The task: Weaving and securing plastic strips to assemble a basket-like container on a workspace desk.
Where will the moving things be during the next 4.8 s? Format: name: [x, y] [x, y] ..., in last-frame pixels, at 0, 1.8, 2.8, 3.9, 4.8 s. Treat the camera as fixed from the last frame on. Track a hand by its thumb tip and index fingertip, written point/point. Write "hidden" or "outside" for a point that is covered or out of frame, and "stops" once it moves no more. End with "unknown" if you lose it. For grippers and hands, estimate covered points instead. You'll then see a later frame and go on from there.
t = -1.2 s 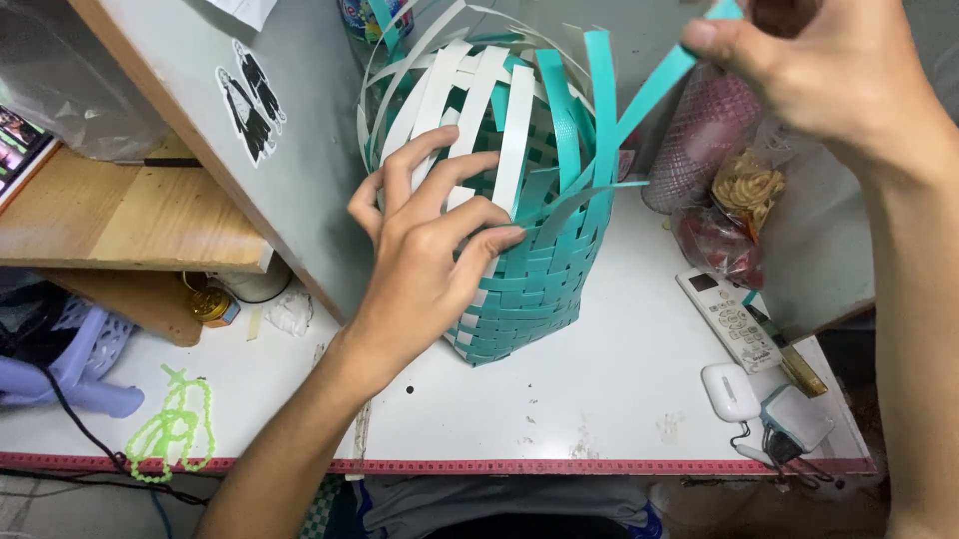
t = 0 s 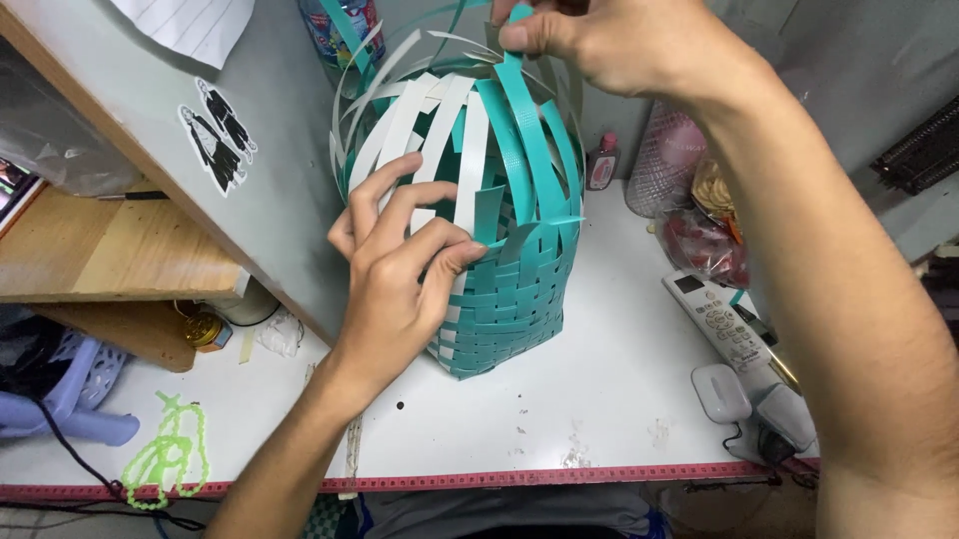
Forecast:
teal and white woven basket: [482, 237] [452, 234] [457, 231] [463, 225] [464, 227]
left hand: [469, 239]/[467, 261] [404, 247]/[395, 271] [397, 242]/[386, 270] [399, 237]/[396, 262] [406, 239]/[411, 245]

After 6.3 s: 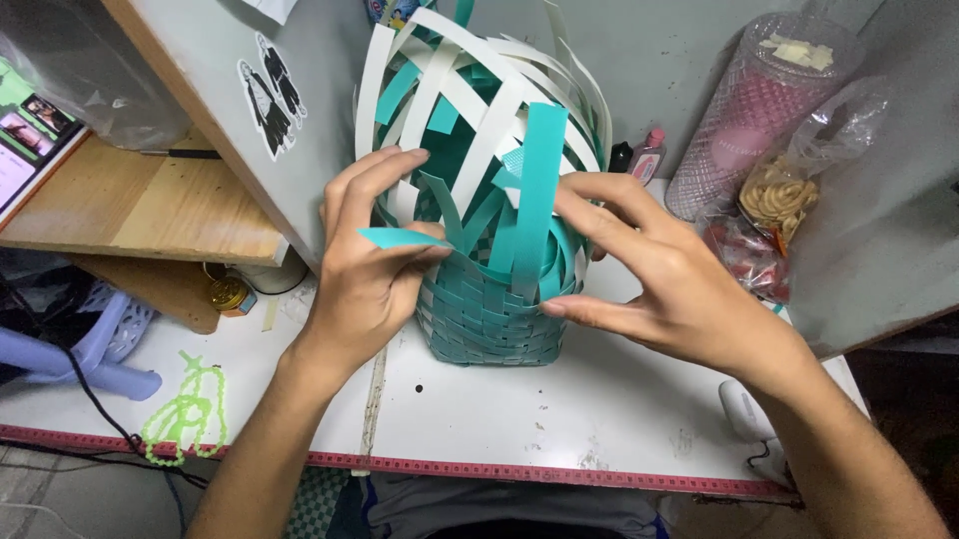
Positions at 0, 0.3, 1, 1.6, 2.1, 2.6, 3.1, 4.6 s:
left hand: [432, 230]/[452, 251] [435, 229]/[452, 251] [441, 228]/[451, 248] [429, 222]/[443, 240] [432, 226]/[436, 243] [432, 226]/[430, 245] [432, 231]/[429, 226] [445, 225]/[418, 248]
right hand: [553, 310]/[541, 189] [551, 305]/[538, 204] [553, 299]/[548, 211] [642, 208]/[634, 166] [631, 135]/[585, 108] [602, 159]/[610, 162] [632, 202]/[610, 184] [528, 301]/[514, 281]

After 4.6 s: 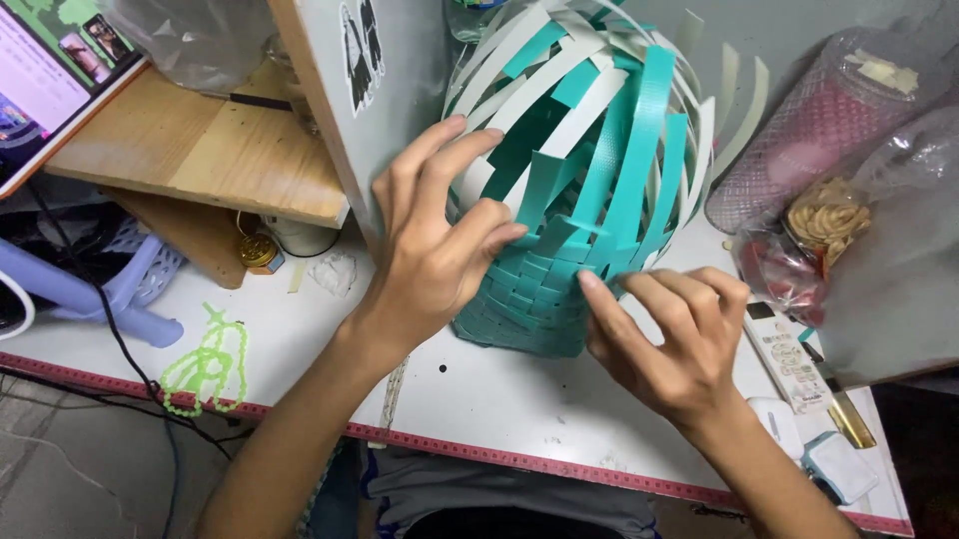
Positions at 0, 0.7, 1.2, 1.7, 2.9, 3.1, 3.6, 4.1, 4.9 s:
teal and white woven basket: [557, 210] [559, 205] [558, 204] [552, 201] [545, 209] [546, 209] [547, 214] [530, 220] [526, 222]
left hand: [522, 212]/[490, 232] [534, 221]/[497, 234] [525, 219]/[493, 237] [520, 221]/[495, 238] [498, 227]/[491, 228] [495, 227]/[490, 229] [479, 234]/[478, 234] [554, 415]/[483, 535] [530, 268]/[541, 301]
right hand: [595, 301]/[585, 278] [606, 282]/[604, 270] [677, 226]/[686, 190] [642, 236]/[628, 221] [648, 246]/[667, 205] [655, 243]/[689, 198] [623, 286]/[648, 262] [597, 300]/[613, 285] [593, 281]/[598, 294]

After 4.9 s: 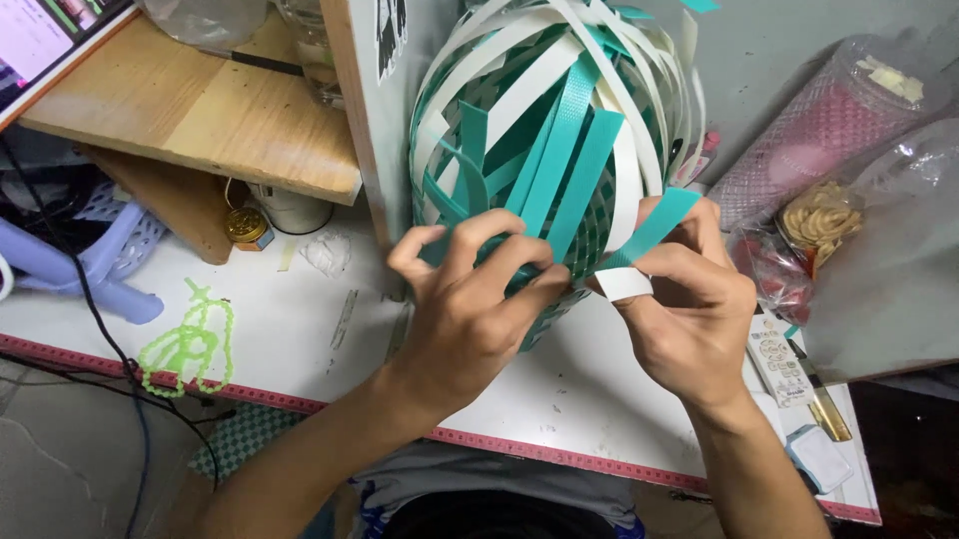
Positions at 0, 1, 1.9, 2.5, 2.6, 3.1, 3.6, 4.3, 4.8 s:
teal and white woven basket: [539, 202] [533, 193] [532, 196] [539, 183] [538, 179] [520, 177] [533, 188] stops
left hand: [541, 249]/[551, 283] [538, 274]/[525, 297] [540, 274]/[520, 293] [534, 270]/[514, 284] [530, 264]/[528, 271] [498, 242]/[517, 258] [510, 247]/[518, 243] [524, 251]/[535, 280] [505, 242]/[532, 287]
right hand: [603, 266]/[609, 279] [594, 302]/[629, 224] [604, 260]/[616, 252] [621, 221]/[643, 220] [634, 214]/[638, 226] [680, 226]/[655, 178] [603, 247]/[603, 247] [565, 291]/[559, 279] [583, 229]/[577, 245]

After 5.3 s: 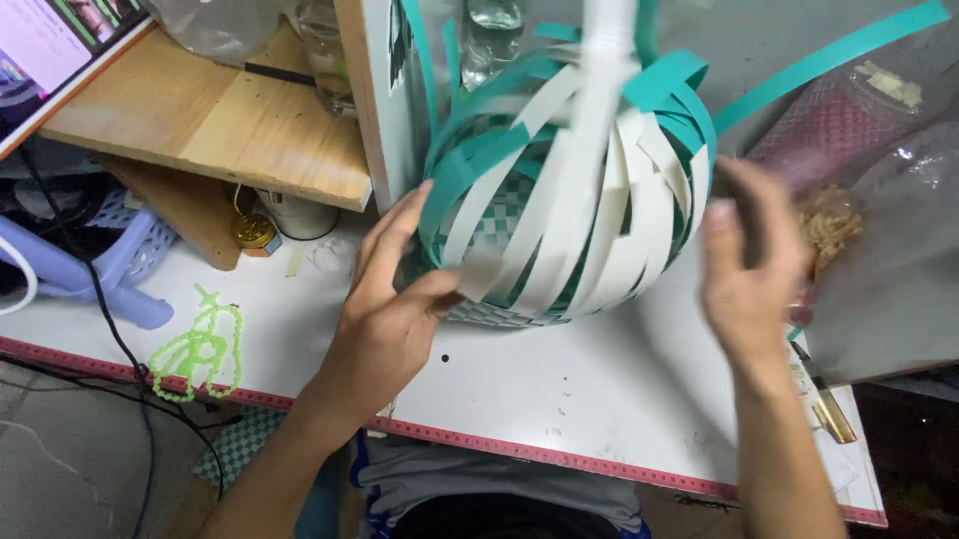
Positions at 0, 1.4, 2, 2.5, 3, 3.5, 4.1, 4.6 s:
teal and white woven basket: [562, 198] [613, 185] [620, 185] [612, 180] [630, 175] [610, 174] stops
left hand: [455, 280]/[456, 289] [490, 211]/[474, 111] [516, 250]/[483, 128] [527, 262]/[471, 145] [585, 247]/[567, 172] [531, 207]/[529, 201] [538, 194]/[530, 194] [536, 196]/[535, 173]
right hand: [722, 204]/[719, 162] [761, 250]/[772, 179] [730, 256]/[738, 177] [628, 310]/[737, 210] [641, 260]/[718, 208] [697, 237]/[702, 228] [704, 231]/[704, 237] [701, 228]/[731, 193]

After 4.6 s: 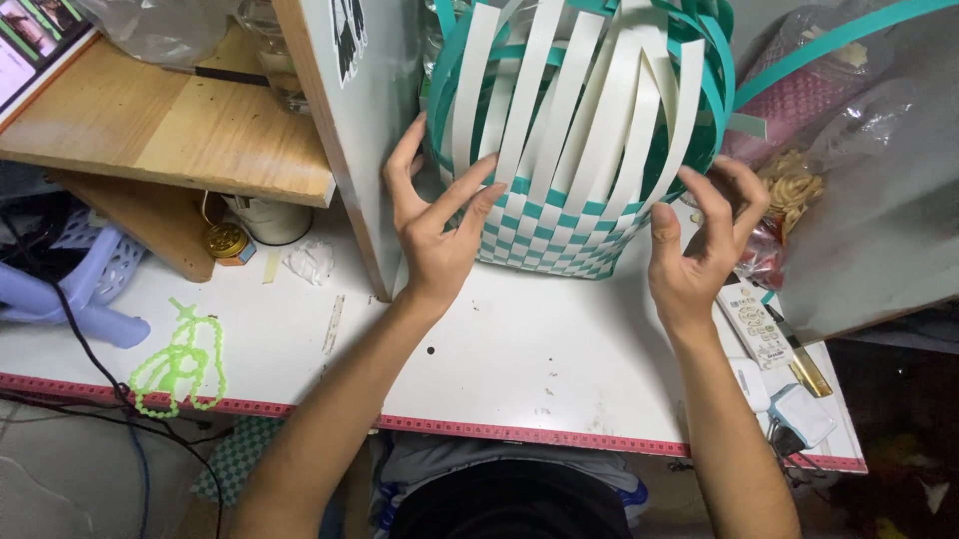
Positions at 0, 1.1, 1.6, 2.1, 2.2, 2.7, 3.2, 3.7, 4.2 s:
left hand: [499, 184]/[495, 161] [502, 205]/[501, 166] [502, 209]/[498, 168] [500, 223]/[487, 182] [501, 223]/[485, 174] [487, 235]/[477, 183] [458, 223]/[423, 140] [439, 148]/[464, 116] [437, 154]/[436, 101]
right hand: [660, 202]/[687, 166] [655, 204]/[674, 162] [654, 208]/[675, 160] [659, 213]/[690, 161] [659, 213]/[691, 161] [661, 230]/[700, 179] [681, 239]/[744, 173] [721, 186]/[722, 140] [713, 182]/[718, 147]

